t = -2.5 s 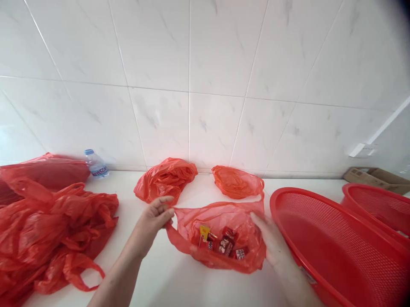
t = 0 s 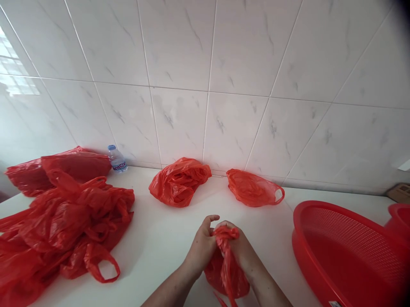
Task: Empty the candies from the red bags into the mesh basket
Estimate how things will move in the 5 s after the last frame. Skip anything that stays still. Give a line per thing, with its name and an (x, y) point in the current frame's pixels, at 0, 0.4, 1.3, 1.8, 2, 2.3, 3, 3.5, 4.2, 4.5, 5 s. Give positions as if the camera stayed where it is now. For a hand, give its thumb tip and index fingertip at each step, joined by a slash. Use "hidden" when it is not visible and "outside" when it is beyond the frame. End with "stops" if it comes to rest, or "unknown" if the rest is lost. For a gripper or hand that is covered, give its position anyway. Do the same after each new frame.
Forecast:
red plastic bag with a few candies: (226, 266) (233, 265) (228, 259) (228, 262) (226, 261) (227, 261) (233, 262) (233, 264) (236, 266) (237, 265) (233, 265)
left hand: (225, 235)/(220, 219) (226, 231)/(230, 228) (216, 223)/(211, 230) (213, 226)/(212, 232) (217, 226)/(214, 234) (220, 228)/(218, 237) (219, 242)/(228, 249) outside outside/(263, 300) outside/(257, 290) outside
right hand: (217, 241)/(220, 236) (222, 236)/(226, 238) (238, 220)/(222, 227) (225, 250)/(219, 226) (224, 240)/(220, 230) (225, 236)/(221, 237) (231, 227)/(231, 223) (237, 226)/(237, 222) (245, 223)/(238, 221) (234, 233)/(236, 241) (231, 234)/(234, 242)

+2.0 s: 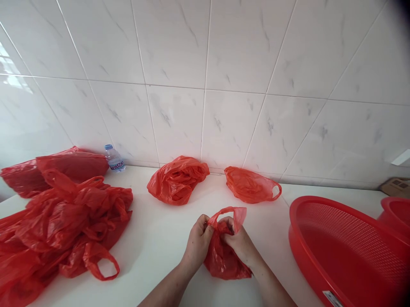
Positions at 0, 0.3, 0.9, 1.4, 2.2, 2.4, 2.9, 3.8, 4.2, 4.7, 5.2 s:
red plastic bag with a few candies: (224, 256) (225, 256) (231, 257) (231, 258) (234, 261) (235, 260) (231, 260) (180, 243) (110, 257) (107, 260) (122, 258)
left hand: (215, 223)/(212, 230) (217, 225)/(216, 233) (217, 237)/(226, 244) outside outside/(259, 292) outside/(254, 283) outside/(247, 304) (184, 251)/(185, 250) (102, 266)/(105, 240) (83, 237)/(60, 221) (123, 253)/(121, 233)
right hand: (222, 236)/(218, 226) (223, 232)/(219, 233) (229, 223)/(229, 219) (234, 222)/(234, 218) (243, 219)/(236, 217) (232, 229)/(234, 236) (229, 230)/(232, 237) (231, 226)/(231, 231) (230, 229)/(230, 234) (229, 229)/(229, 234) (238, 213)/(240, 205)

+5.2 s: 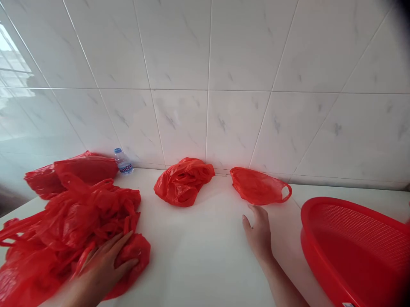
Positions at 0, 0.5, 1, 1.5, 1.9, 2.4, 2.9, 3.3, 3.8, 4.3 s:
empty red plastic bag: (258, 188) (258, 188) (257, 192) (245, 216) (239, 235) (236, 245) (231, 256) (229, 256) (231, 257) (227, 255)
left hand: (132, 254)/(130, 234) (125, 243)/(126, 225) (132, 254)/(131, 234) (203, 250)/(195, 220) (206, 228)/(203, 217) (213, 268)/(220, 259) (197, 256)/(216, 234) (211, 270)/(227, 242) (210, 298)/(235, 261) (209, 262)/(219, 254)
right hand: (245, 216)/(247, 207) (248, 207)/(255, 192) (248, 210)/(246, 204) (222, 233)/(221, 228) (234, 238)/(229, 229) unknown

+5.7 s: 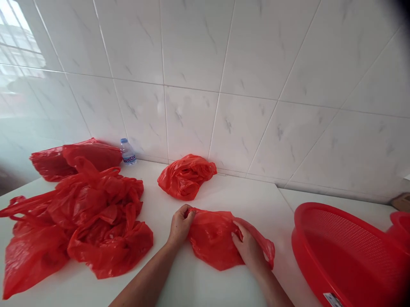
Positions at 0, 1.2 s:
right hand: (235, 232)/(233, 221) (211, 255)/(212, 233)

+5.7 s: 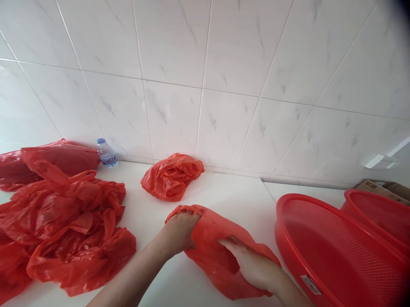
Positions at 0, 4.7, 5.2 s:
empty red plastic bag: (219, 252) (196, 228) (196, 228)
full red plastic bag: (74, 260) (62, 306) outside
left hand: (189, 243)/(203, 220) (44, 276)/(50, 259) unknown
right hand: (236, 254)/(223, 240) outside outside

